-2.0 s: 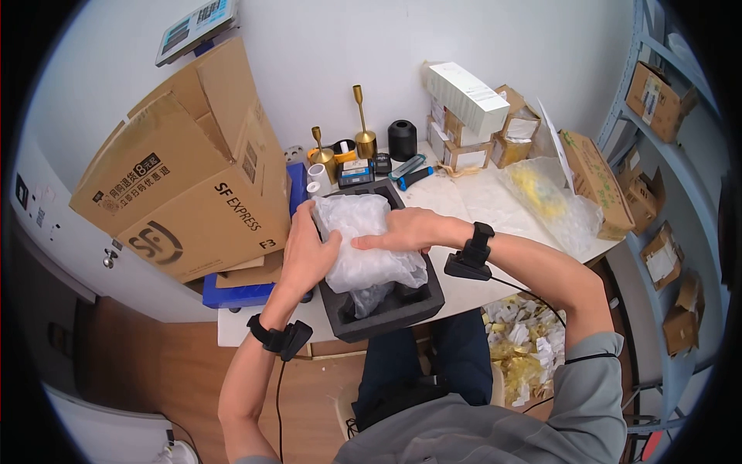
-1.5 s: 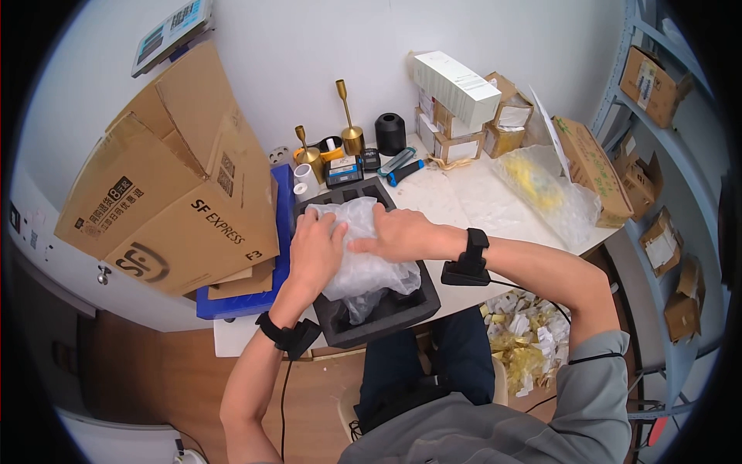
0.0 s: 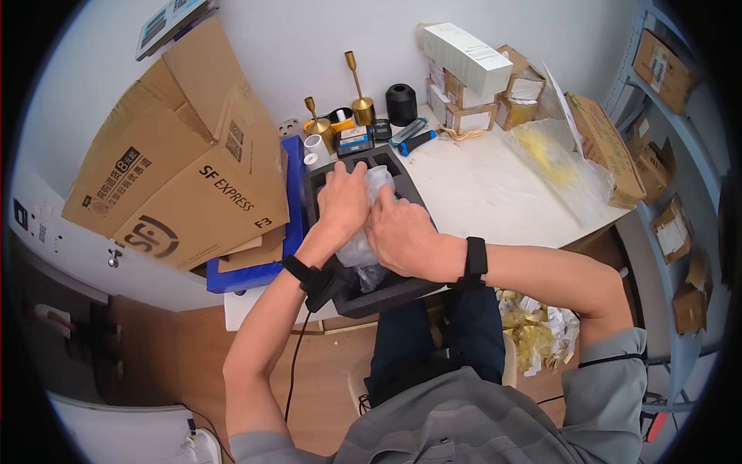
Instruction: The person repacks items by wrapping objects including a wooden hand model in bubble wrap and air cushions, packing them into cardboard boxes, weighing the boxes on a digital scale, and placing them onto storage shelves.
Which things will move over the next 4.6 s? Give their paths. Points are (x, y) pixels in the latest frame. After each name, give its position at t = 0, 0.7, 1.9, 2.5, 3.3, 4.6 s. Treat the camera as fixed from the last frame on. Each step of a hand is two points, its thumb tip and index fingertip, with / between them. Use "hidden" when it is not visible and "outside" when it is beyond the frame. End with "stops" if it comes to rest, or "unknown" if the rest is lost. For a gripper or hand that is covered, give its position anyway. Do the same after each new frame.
item wrapped in clear air cushions: (365, 226) (362, 232) (370, 223) (367, 215) (376, 217) (384, 218)
left hand: (365, 191)/(361, 175) (374, 183)/(364, 174) (372, 178)/(357, 171) (358, 148)/(342, 149) (367, 169)/(356, 172) (373, 176)/(360, 177)
right hand: (373, 231)/(384, 209) (378, 234)/(383, 214) (395, 259)/(404, 220) (403, 214)/(417, 199) (399, 260)/(400, 239) (384, 272)/(396, 230)

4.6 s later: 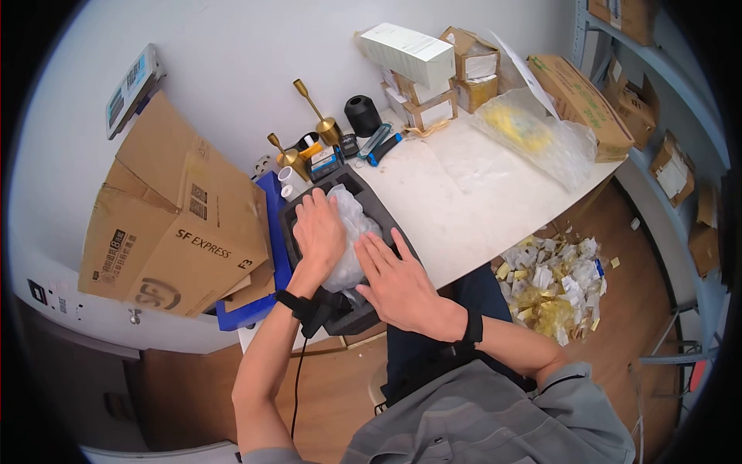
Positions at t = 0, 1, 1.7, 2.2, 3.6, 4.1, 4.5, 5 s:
item wrapped in clear air cushions: (350, 237) (342, 253) (341, 252) (339, 256) (372, 232) (451, 216) stops
black foam insert: (351, 251) (351, 251) (351, 251) (351, 251) (376, 240) (448, 227) stops
left hand: (334, 198)/(324, 201) (327, 209)/(321, 191) (333, 258)/(317, 226) (318, 258)/(312, 228) (354, 251)/(327, 227) (441, 230)/(404, 203) (203, 243)/(99, 233) (129, 277)/(99, 261)
right hand: (358, 288)/(360, 247) (341, 240)/(337, 200) (344, 252)/(333, 212) (340, 246)/(319, 209) (416, 227)/(405, 215) (484, 215)/(478, 210) stops

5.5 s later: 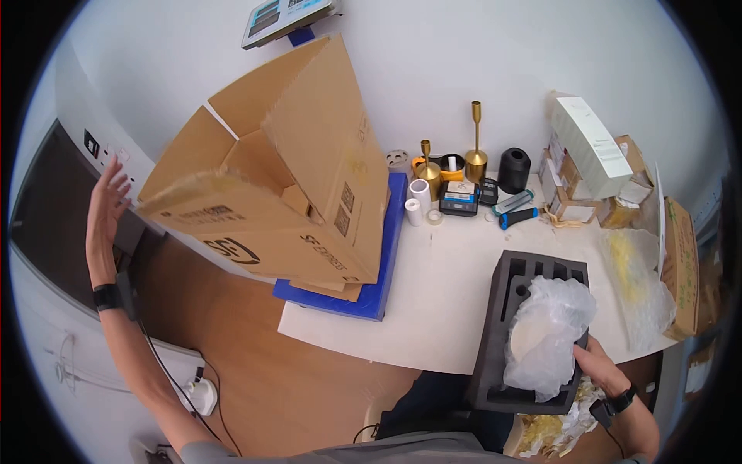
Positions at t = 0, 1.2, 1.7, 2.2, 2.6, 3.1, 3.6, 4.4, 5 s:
item wrapped in clear air cushions: (547, 333) (549, 344) (622, 343) hidden hidden (592, 260) (534, 310) (518, 311) (505, 317)
black foam insert: (531, 332) (533, 343) (602, 343) hidden (671, 198) (530, 256) (506, 307) (507, 316) (499, 323)
large SF Express cardboard box: (278, 174) (279, 209) (389, 178) (514, 311) (504, 319) (501, 318) (511, 325) (511, 313) (506, 326)
left hand: (108, 161)/(118, 168) (182, 252)/(188, 260) (197, 290)/(216, 273) (416, 324)/(420, 317) (417, 341)/(422, 335) (413, 340)/(420, 335) (402, 353)/(408, 350) (402, 344)/(416, 347) (414, 338)/(401, 334)
right hand: (564, 347)/(561, 333) (563, 354)/(562, 343) (637, 354)/(630, 343) unknown

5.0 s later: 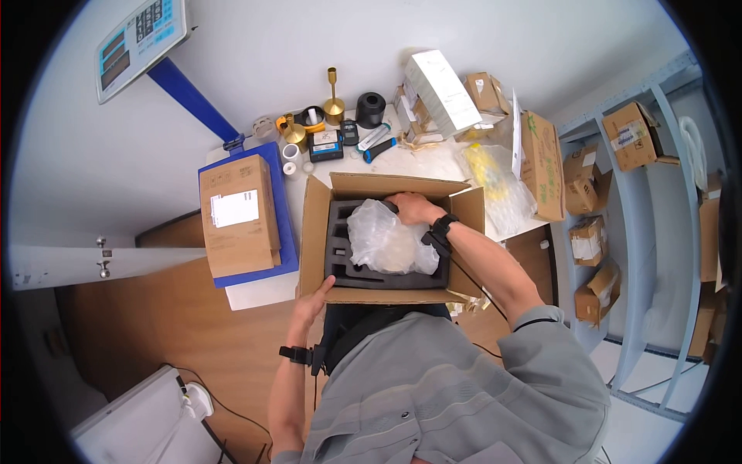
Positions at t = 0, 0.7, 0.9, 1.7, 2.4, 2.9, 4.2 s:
item wrapped in clear air cushions: (387, 239) (386, 241) (389, 241) (391, 243) (385, 226) (381, 220) (381, 220)
left hand: (334, 277)/(321, 274) (336, 281)/(318, 274) (336, 281)/(319, 274) (333, 273)/(317, 271) (320, 269)/(313, 266) (328, 285)/(312, 256) (343, 270)/(371, 246)
right hand: (397, 217)/(383, 202) (438, 221)/(425, 206) (453, 267)/(449, 251) (445, 269)/(445, 256) (466, 218)/(465, 213) (450, 202)/(465, 186) (410, 241)/(408, 214)

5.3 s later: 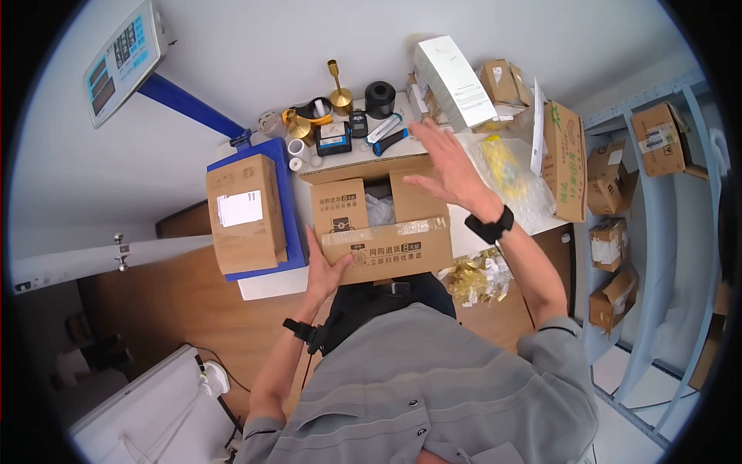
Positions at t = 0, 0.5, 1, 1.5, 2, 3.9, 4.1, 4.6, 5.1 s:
large SF Express cardboard box: (380, 222) (379, 225) (382, 222) (374, 222) (376, 226) (375, 222) (376, 222) (382, 219) (329, 211)
flat cardboard parcel with white label: (246, 213) (246, 213) (246, 213) (240, 218) (229, 216) (666, 230) stops
left hand: (351, 258)/(307, 227) (350, 242)/(319, 212) (336, 226)/(313, 207) (345, 231)/(323, 210) (340, 225)/(319, 215) (321, 225)/(311, 224) (327, 223)/(318, 218) (330, 223)/(315, 214) (267, 228)/(247, 211)
right hand: (415, 177)/(419, 127) (422, 222)/(416, 205) (443, 205)/(447, 189) (246, 227)/(281, 213) (239, 231)/(253, 231) (652, 230)/(651, 229) (631, 217)/(626, 213) (432, 192)/(435, 181) (420, 171)/(418, 151)

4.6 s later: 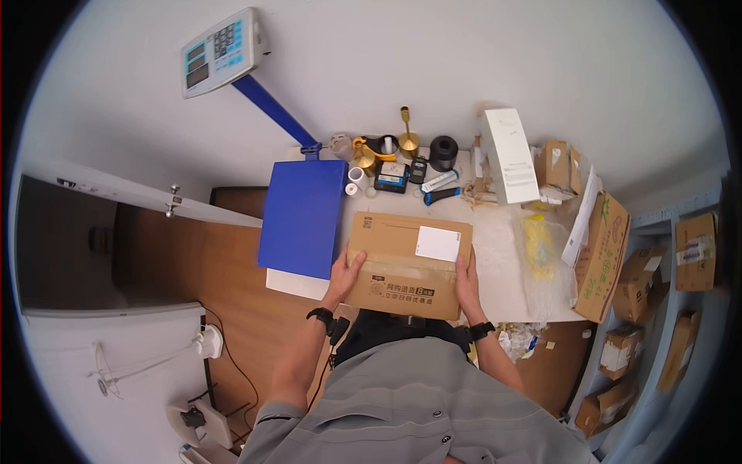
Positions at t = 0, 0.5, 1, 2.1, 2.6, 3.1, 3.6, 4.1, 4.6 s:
large SF Express cardboard box: (408, 264) (359, 244) (267, 214) (265, 208) stops
left hand: (362, 252)/(353, 240) (305, 239)/(294, 218) (228, 219)/(234, 218) (231, 209)/(227, 197) (229, 208)/(231, 197) (226, 207)/(230, 198) (226, 205)/(229, 198) (229, 199)/(229, 191) (227, 201)/(224, 191)
right hand: (459, 255)/(468, 245) (442, 237)/(450, 217) (303, 171)/(320, 166) (302, 171)/(318, 160) (297, 170)/(314, 158) (294, 169)/(316, 159) (299, 168)/(316, 161) (300, 180)/(318, 168) (306, 178)/(319, 168)

